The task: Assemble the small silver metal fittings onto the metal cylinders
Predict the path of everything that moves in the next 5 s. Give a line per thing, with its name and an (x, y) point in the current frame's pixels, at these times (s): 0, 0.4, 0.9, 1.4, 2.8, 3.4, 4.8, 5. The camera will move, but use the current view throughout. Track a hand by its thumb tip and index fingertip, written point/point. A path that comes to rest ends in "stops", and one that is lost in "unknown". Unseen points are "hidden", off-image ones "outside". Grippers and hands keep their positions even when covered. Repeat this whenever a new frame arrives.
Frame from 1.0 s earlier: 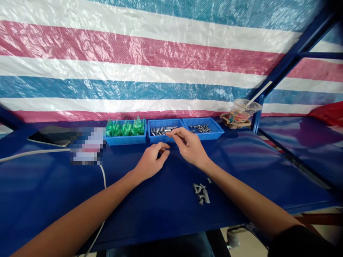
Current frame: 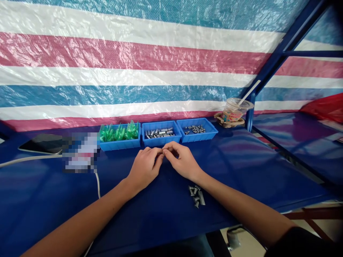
left hand: (162, 155)/(164, 156) (161, 153)/(161, 151) (163, 152)/(165, 151) (161, 154)/(163, 150) (162, 155)/(164, 148) (208, 184)/(200, 178) (162, 154)/(164, 157) (163, 155)/(163, 155)
right hand: (164, 151)/(162, 152) (164, 149)/(162, 150) (165, 151)/(162, 150) (166, 151)/(165, 155) (169, 145)/(169, 149) (182, 135)/(182, 129) (166, 156)/(164, 156) (165, 155)/(163, 153)

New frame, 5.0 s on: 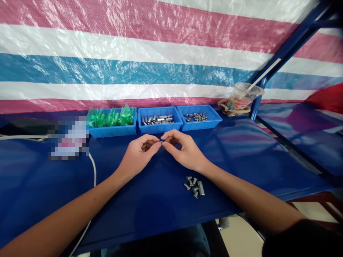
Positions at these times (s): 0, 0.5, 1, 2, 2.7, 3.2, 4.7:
small silver metal fitting: (187, 187) (187, 187) (187, 187) (160, 148) (161, 146) (168, 167) (161, 150)
left hand: (161, 143)/(161, 143) (159, 141)/(160, 146) (159, 146)/(160, 141) (156, 150)/(162, 145) (160, 147)/(161, 146) (166, 166)/(169, 165) (160, 149)/(159, 155)
right hand: (164, 143)/(162, 141) (165, 143)/(162, 144) (162, 143)/(161, 148) (163, 142)/(161, 147) (165, 146)/(162, 146) (167, 139)/(164, 139) (173, 135)/(167, 138)

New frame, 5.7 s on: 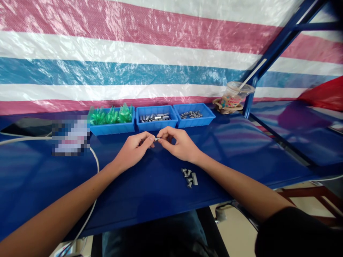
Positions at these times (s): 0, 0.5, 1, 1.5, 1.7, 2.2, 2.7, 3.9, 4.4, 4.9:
small silver metal fitting: (184, 171) (184, 171) (170, 156) (156, 142) (158, 138) (155, 134) (158, 140) hidden hidden hidden
left hand: (156, 138)/(156, 143) (155, 142)/(155, 138) (182, 176)/(186, 171) (155, 144)/(159, 140) (156, 143)/(158, 135) (158, 138)/(157, 136) (158, 136)/(160, 141) (186, 181)/(186, 178) (155, 143)/(159, 140) (158, 142)/(159, 134)
right hand: (160, 141)/(158, 139) (159, 138)/(158, 142) (187, 110)/(190, 101) (160, 138)/(160, 146) (158, 139)/(159, 144) (160, 137)/(159, 137) (160, 141)/(159, 141) (176, 120)/(177, 116) (160, 137)/(158, 142) (161, 138)/(159, 140)

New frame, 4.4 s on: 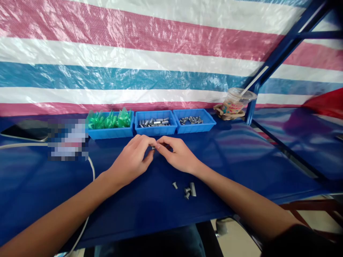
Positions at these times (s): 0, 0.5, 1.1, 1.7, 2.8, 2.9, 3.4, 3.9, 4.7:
small silver metal fitting: (175, 185) (175, 185) (175, 185) (175, 185) hidden hidden hidden (157, 141) (156, 144)
left hand: (152, 150)/(156, 148) (155, 149)/(157, 141) (154, 147)/(154, 144) (155, 144)/(157, 149) (187, 226)/(199, 216) (187, 225)/(195, 220) (162, 164)/(170, 166) (154, 141)/(155, 142) (156, 147)/(155, 143)

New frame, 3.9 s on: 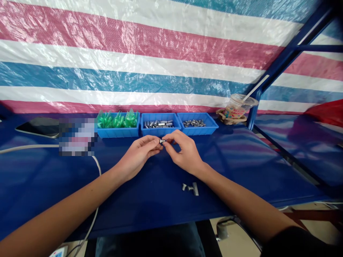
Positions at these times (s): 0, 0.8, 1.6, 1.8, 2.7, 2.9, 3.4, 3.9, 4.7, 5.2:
small silver metal fitting: (162, 141) (161, 144) (217, 114) hidden hidden hidden hidden hidden hidden hidden
small silver metal fitting: (184, 187) (184, 187) (184, 187) hidden hidden hidden (164, 154) (161, 142) stops
left hand: (160, 140)/(161, 142) (162, 147)/(161, 142) (178, 176)/(179, 164) (185, 202)/(186, 189) (186, 201)/(185, 189) (188, 204)/(182, 191) (163, 158)/(166, 155) (157, 143)/(159, 141) (160, 145)/(160, 142) (159, 146)/(161, 143)
right hand: (166, 143)/(162, 141) (163, 142)/(163, 145) (212, 120)/(215, 114) (211, 111)/(210, 107) (181, 126)/(179, 127) (179, 128)/(176, 129) (169, 137)/(167, 138) (161, 139)/(161, 151) (162, 143)/(161, 143) (162, 140)/(165, 141)

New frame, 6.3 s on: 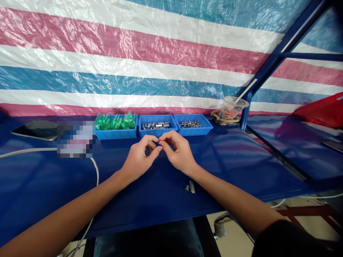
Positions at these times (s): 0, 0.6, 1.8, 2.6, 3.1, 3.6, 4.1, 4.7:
small silver metal fitting: (187, 188) hidden (159, 143) hidden hidden hidden hidden hidden
silver metal cylinder: (192, 187) (192, 187) (192, 187) (192, 187) hidden hidden hidden (156, 142)
left hand: (160, 147)/(159, 143) (185, 190)/(182, 189) (158, 141)/(159, 147) (169, 170)/(151, 180) (183, 222)/(161, 218) (189, 205)/(178, 201) (184, 188)/(181, 189) (155, 144)/(156, 141)
right hand: (163, 141)/(162, 141) (177, 126)/(177, 125) (160, 146)/(158, 143) (183, 123)/(182, 119) (144, 184)/(159, 185) (154, 164)/(173, 173) (159, 146)/(171, 158) (157, 143)/(158, 143)

